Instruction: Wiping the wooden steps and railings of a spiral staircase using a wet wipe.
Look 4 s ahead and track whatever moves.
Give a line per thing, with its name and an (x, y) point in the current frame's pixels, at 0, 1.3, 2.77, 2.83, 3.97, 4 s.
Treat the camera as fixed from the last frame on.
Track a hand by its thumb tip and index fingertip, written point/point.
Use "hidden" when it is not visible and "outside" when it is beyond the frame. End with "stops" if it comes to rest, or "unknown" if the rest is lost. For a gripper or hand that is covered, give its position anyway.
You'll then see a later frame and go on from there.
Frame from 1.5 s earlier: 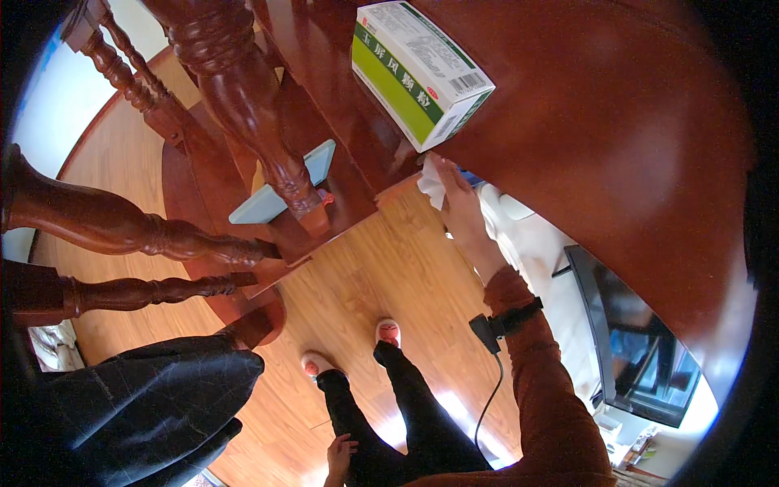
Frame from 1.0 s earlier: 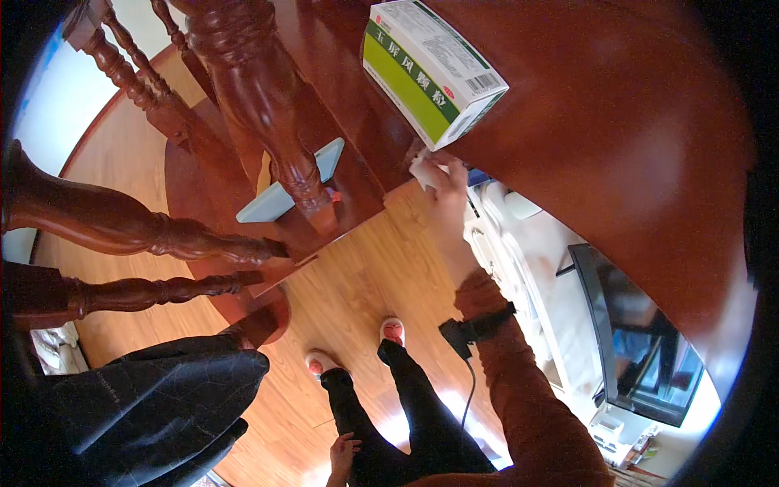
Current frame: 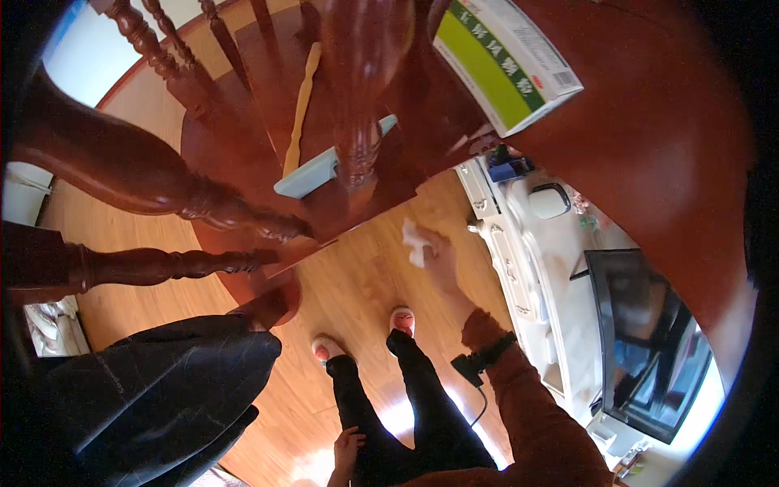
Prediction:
white wet wipe: (415, 242) (347, 246) (313, 256) (292, 267) (276, 246) (273, 241)
left hand: (353, 434)/(357, 427) (293, 403)/(292, 391) (294, 423)/(293, 414) (294, 425)/(293, 416) (300, 433)/(297, 422) (300, 432)/(297, 421)
right hand: (418, 253)/(410, 236) (366, 262)/(354, 240) (313, 275)/(311, 253) (302, 283)/(299, 260) (288, 262)/(277, 245) (283, 256)/(271, 239)

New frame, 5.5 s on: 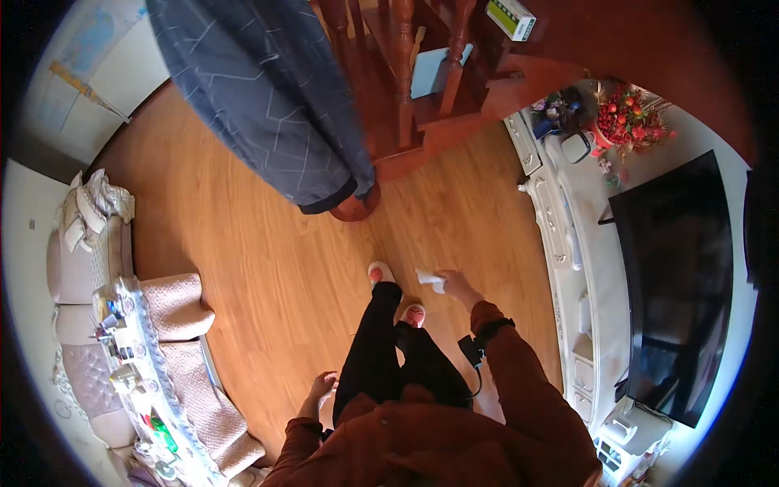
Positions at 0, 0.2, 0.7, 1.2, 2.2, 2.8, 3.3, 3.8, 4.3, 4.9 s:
white wet wipe: (430, 280) (457, 314) (447, 305) (352, 299) (209, 161) (254, 127) (271, 88) (264, 23) outside outside
left hand: (336, 378)/(337, 373) (332, 380)/(335, 374) (298, 369)/(300, 366) (231, 340)/(238, 340) (43, 135)/(42, 128) (71, 74)/(69, 65) (115, 10)/(117, 2) outside outside outside
right hand: (442, 282)/(433, 273) (459, 313)/(456, 312) (449, 306)/(448, 303) (360, 298)/(355, 291) (213, 156)/(213, 158) (253, 125)/(257, 128) (272, 84)/(275, 89) (265, 21)/(267, 23) outside outside

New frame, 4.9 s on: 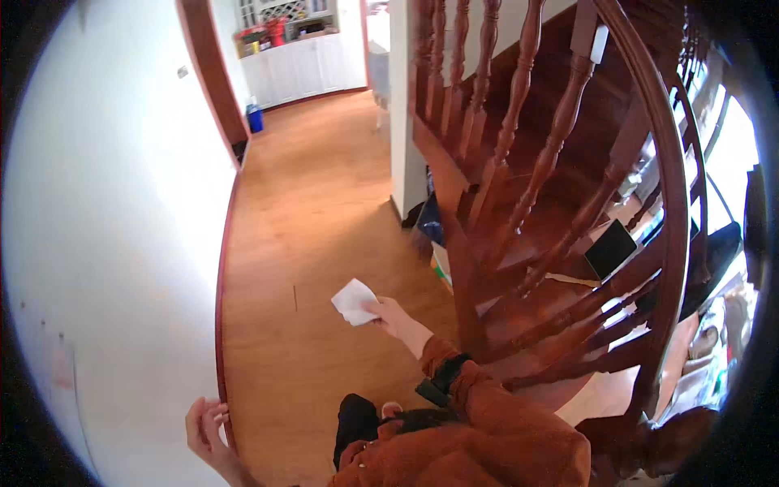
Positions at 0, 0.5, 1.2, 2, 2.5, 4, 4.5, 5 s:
white wet wipe: (354, 302) (444, 179) (471, 157) (491, 170) (465, 168) (484, 187) (467, 174) (481, 162)
left hand: (206, 416)/(203, 402) (232, 200)/(237, 193) (336, 108)/(342, 106) (393, 86)/(398, 89) (395, 87)/(400, 90) (393, 96)/(398, 99) stops
right hand: (363, 303)/(359, 301) (446, 185)/(447, 183) (460, 163)/(471, 157) (479, 169)/(492, 165) (456, 171)/(467, 168) (487, 181)/(494, 185) (456, 177)/(466, 172) (472, 163)/(482, 158)

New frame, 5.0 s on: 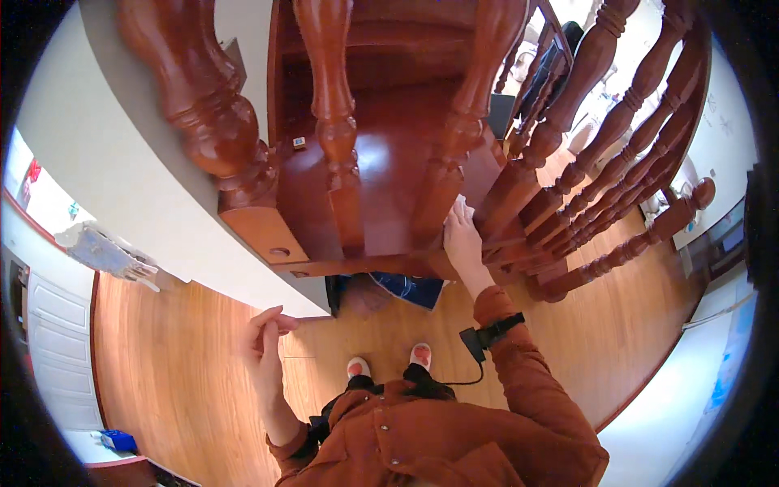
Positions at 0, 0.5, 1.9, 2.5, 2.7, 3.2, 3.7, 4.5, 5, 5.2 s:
white wet wipe: (460, 209) (391, 242) (337, 262) (338, 213) (331, 229) (326, 245) (322, 229) (491, 279) (489, 224) (490, 231)
left hand: (271, 320)/(280, 309) (242, 327)/(249, 316) (239, 338)/(245, 326) (224, 348)/(228, 338) (226, 345)/(231, 335) (217, 340)/(223, 329) (210, 345)/(216, 335) (344, 290)/(355, 282) (466, 258)/(477, 250) (466, 264)/(476, 256)
right hand: (452, 222)/(452, 204) (399, 262)/(391, 242) (359, 283)/(336, 262) (328, 239)/(324, 211) (328, 255)/(318, 225) (338, 256)/(327, 241) (348, 238)/(323, 217) (495, 286)/(492, 270) (489, 240)/(483, 220) (498, 245)/(490, 229)

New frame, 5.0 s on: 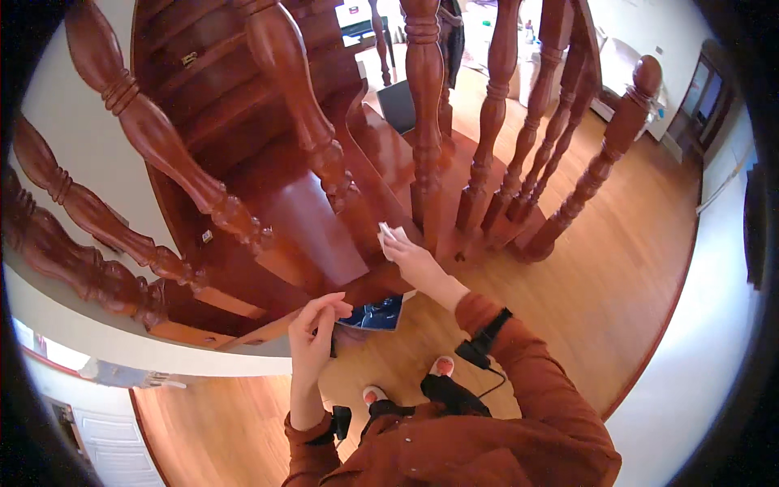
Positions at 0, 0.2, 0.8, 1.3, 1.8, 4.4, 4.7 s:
white wet wipe: (391, 240) (395, 246) (343, 252) (364, 284) (338, 286) (478, 216) (446, 218)
left hand: (328, 306)/(340, 294) (335, 311)/(345, 299) (322, 265)/(330, 253) (308, 243)/(319, 235) (302, 240)/(292, 223) (306, 179)/(278, 174) (311, 176)/(311, 182)
right hand: (400, 255)/(381, 239) (409, 256)/(394, 245) (367, 223)/(364, 229) (395, 301)/(376, 287) (369, 296)/(351, 276) (478, 230)/(472, 219) (469, 232)/(461, 226)

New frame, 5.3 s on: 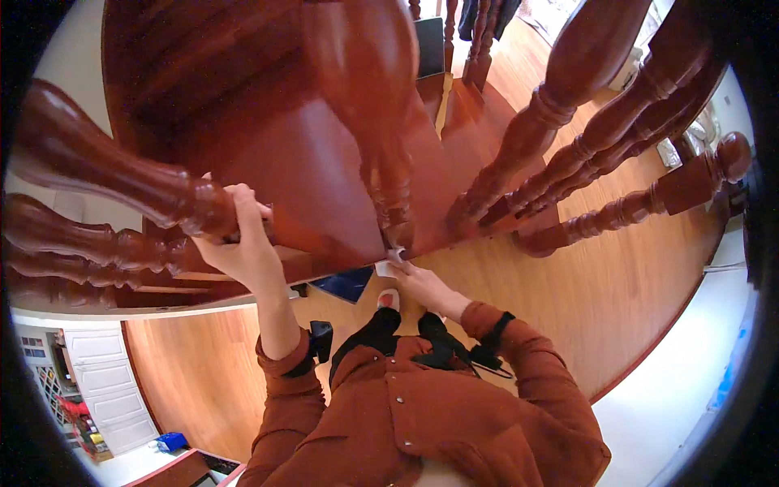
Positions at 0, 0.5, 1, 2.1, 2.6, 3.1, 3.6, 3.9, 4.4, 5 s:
white wet wipe: (389, 264) (390, 261) (390, 259) (449, 289) (504, 234) (489, 226) (490, 210) (486, 227) (462, 240) (435, 219)
left hand: (240, 189)/(205, 177) (252, 194)/(207, 178) (249, 194)/(230, 181) (387, 184)/(273, 167) (310, 159)/(252, 164) (268, 181)/(190, 194) (278, 184)/(207, 184) (271, 182)/(224, 173) (325, 155)/(281, 152) (350, 153)/(305, 139)
right hand: (402, 283)/(388, 267) (381, 265)/(375, 245) (392, 283)/(387, 263) (450, 298)/(447, 287) (503, 250)/(506, 228) (495, 243)/(495, 225) (496, 224)/(497, 209) (491, 247)/(490, 228) (464, 258)/(468, 240) (442, 231)/(437, 214)

